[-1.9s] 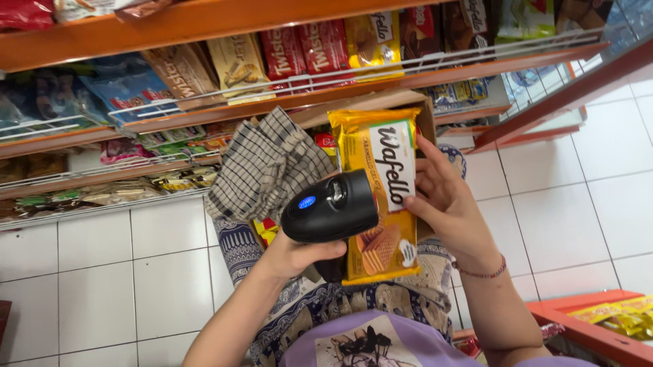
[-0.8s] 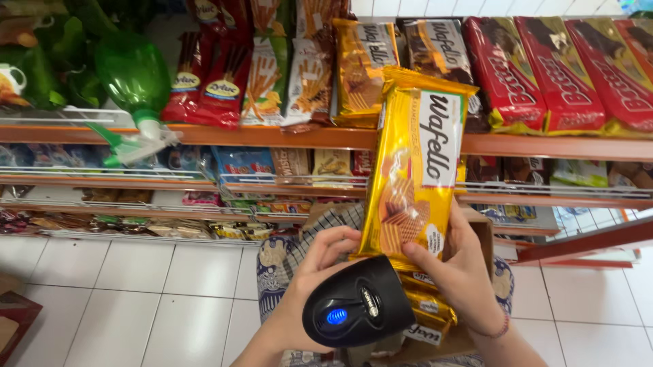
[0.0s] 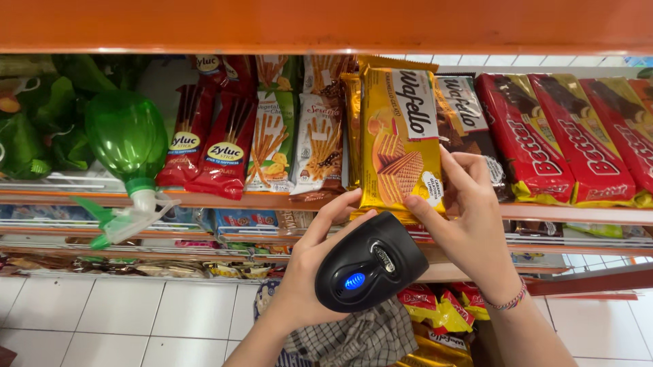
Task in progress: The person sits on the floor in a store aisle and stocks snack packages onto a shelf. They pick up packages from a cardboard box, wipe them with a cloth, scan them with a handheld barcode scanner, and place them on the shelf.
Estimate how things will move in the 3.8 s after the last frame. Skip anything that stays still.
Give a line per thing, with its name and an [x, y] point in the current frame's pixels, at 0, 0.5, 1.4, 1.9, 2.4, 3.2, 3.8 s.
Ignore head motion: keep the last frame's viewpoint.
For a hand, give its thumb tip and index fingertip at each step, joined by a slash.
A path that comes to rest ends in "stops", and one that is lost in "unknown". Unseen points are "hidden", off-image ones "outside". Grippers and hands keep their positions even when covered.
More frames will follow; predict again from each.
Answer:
black handheld barcode scanner: [369, 264] [371, 252] [367, 235] [365, 230] [350, 271] outside outside
yellow Wafello wafer pack: [400, 141] [402, 155] [395, 140] [388, 133] [381, 132] stops
yellow Wafello wafer pack: [437, 352] [437, 352] [437, 352] [437, 352] [437, 352] [437, 352] [412, 365]
left hand: [376, 290]/[374, 213] [373, 280]/[370, 199] [374, 262]/[364, 180] [369, 258]/[362, 181] [361, 291]/[355, 239] outside outside
right hand: [410, 201]/[437, 145] [421, 218]/[441, 158] [418, 199]/[435, 159] [422, 194]/[433, 161] [424, 227]/[446, 190] outside outside/[447, 358]

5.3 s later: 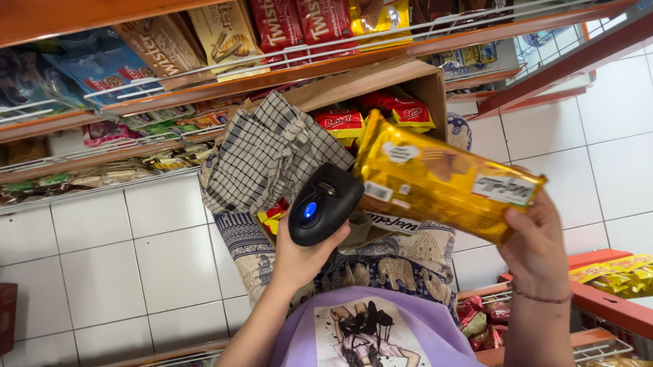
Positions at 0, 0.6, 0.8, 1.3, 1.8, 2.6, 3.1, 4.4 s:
black handheld barcode scanner: [323, 205] [322, 222] [303, 216] [288, 211] [267, 197] [233, 203] [184, 196] [292, 204]
yellow Wafello wafer pack: [445, 181] [418, 142] [403, 132] [388, 111] [377, 86] [350, 94] [237, 96] [346, 97]
left hand: [348, 229]/[332, 204] [344, 237]/[325, 207] [330, 233]/[309, 203] [307, 230]/[285, 203] [285, 218]/[259, 187] [274, 234]/[235, 164] [207, 254]/[190, 123] [259, 260]/[294, 170]
right hand: [509, 212]/[512, 171] [484, 182]/[496, 132] [465, 175]/[486, 127] [457, 150]/[472, 94] [448, 136]/[472, 84] [398, 159]/[435, 117] [309, 230]/[266, 231] [329, 121]/[308, 21]

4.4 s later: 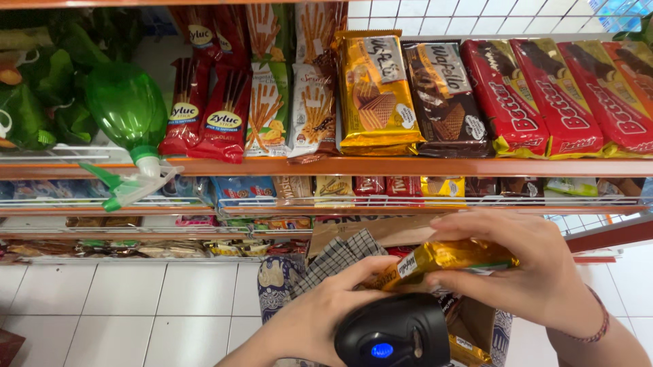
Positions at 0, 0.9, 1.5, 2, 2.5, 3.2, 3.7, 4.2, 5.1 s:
black handheld barcode scanner: [393, 331] [368, 228] [369, 148] [354, 141] [353, 150] [351, 312] [372, 352] [435, 340] [459, 348]
yellow Wafello wafer pack: [444, 262] [400, 126] [397, 84] [400, 88] [392, 88] [376, 99] hidden hidden hidden
yellow Wafello wafer pack: [433, 335] [433, 335] [433, 335] [433, 335] [433, 335] [433, 335] [430, 339] outside outside
left hand: outside/[395, 302] [385, 255]/[380, 216] [383, 194]/[355, 105] [377, 193]/[364, 121] [375, 195]/[364, 148] [364, 339]/[359, 320] outside/[374, 352] [419, 364]/[414, 329] [370, 351]/[367, 322]
right hand: [437, 281]/[440, 223] [417, 191]/[431, 133] [419, 123]/[437, 74] [427, 141]/[444, 93] [422, 141]/[441, 102] [472, 301]/[495, 264] outside/[469, 349] outside outside/[517, 334]

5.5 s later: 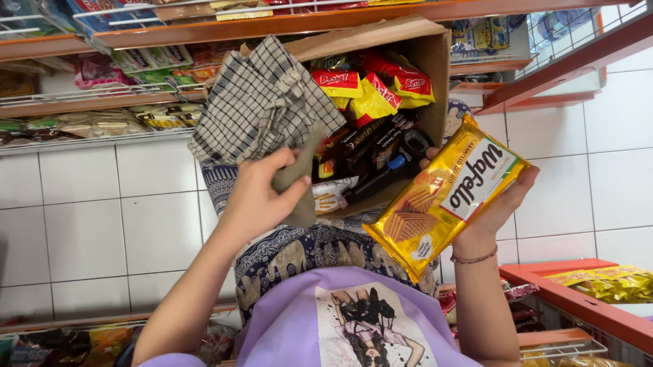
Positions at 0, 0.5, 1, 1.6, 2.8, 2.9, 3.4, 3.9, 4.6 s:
yellow Wafello wafer pack: [450, 198] [432, 149] [434, 161] [483, 102] [422, 145] [415, 163] [493, 183] [453, 160] [349, 122]
olive green cloth: [299, 183] [418, 194] [401, 117] [372, 157] [406, 99] [409, 76] [409, 69] [391, 84] [391, 84]
black and white checkered cloth: [265, 105] [265, 105] [265, 105] [265, 105] [265, 105] [265, 105] [265, 105] [271, 109] [354, 173]
left hand: [306, 185]/[297, 181] [430, 248]/[451, 220] [413, 151]/[413, 89] [372, 203]/[386, 173] [411, 177]/[429, 123] [408, 152]/[426, 100] [412, 119]/[419, 81] [321, 149]/[311, 93] [371, 230]/[378, 166]
right hand: [542, 169]/[465, 129] [511, 166]/[456, 125] [477, 160]/[418, 119] [585, 111]/[538, 53] [454, 126]/[424, 106] [448, 138]/[417, 116] [549, 169]/[468, 137] [507, 151]/[448, 109] [393, 141]/[355, 125]

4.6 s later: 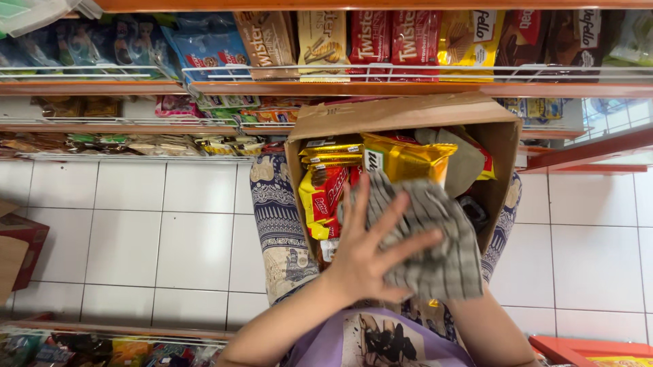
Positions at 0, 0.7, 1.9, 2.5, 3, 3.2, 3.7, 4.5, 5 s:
black handheld barcode scanner: [471, 211] [471, 211] [471, 211] [471, 211] [471, 211] [471, 211] [481, 226] [559, 254] [584, 344]
yellow Wafello wafer pack: [410, 183] [485, 167] [436, 180] [431, 180] [487, 235] [535, 237] [597, 263] [538, 239] [523, 225]
black and white checkered cloth: [418, 236] [403, 253] [430, 231] [438, 252] [360, 157] [353, 164] [327, 157] stops
left hand: [425, 291]/[439, 232] [396, 285]/[392, 236] [420, 282]/[445, 214] [427, 323]/[468, 246] [370, 193]/[383, 145] [392, 216]/[386, 161] [426, 261]/[446, 228] [409, 280]/[442, 257] [452, 347]/[474, 303]
right hand: [449, 206]/[411, 184] [537, 178]/[500, 137] [468, 208]/[431, 191] [472, 209]/[423, 194] [531, 217]/[464, 189] [578, 228]/[514, 192] [626, 275]/[575, 228] [601, 274]/[546, 232] [581, 249]/[503, 211]

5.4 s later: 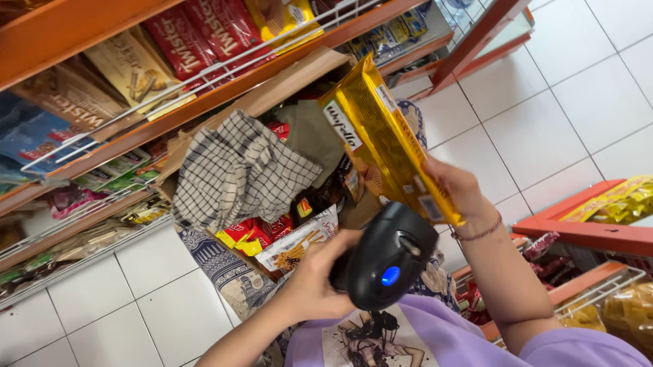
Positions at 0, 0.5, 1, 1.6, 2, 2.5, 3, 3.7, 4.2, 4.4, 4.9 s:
black handheld barcode scanner: [388, 258] [303, 240] [197, 238] [106, 234] outside outside outside [29, 15] [93, 197] [174, 241] [225, 250]
yellow Wafello wafer pack: [390, 145] [324, 139] [280, 162] outside outside outside outside outside outside outside hidden
black and white checkered cloth: [242, 171] [242, 171] [242, 171] [242, 171] [242, 171] [242, 171] [242, 171] [242, 171] [242, 171] [242, 171] [269, 178]
left hand: [369, 293]/[367, 239] [341, 264]/[299, 181] [266, 260]/[226, 183] [169, 216]/[138, 167] [52, 87]/outside [74, 43]/outside [73, 25]/outside [118, 57]/[71, 19] [174, 215]/[156, 194] [225, 254]/[211, 236] [264, 261]/[248, 249]
right hand: [429, 160]/[385, 138] [333, 206]/[352, 122] [324, 215]/[314, 144] [212, 79]/outside outside outside outside outside [223, 25]/outside [249, 149]/[236, 103] [272, 193]/[241, 155]

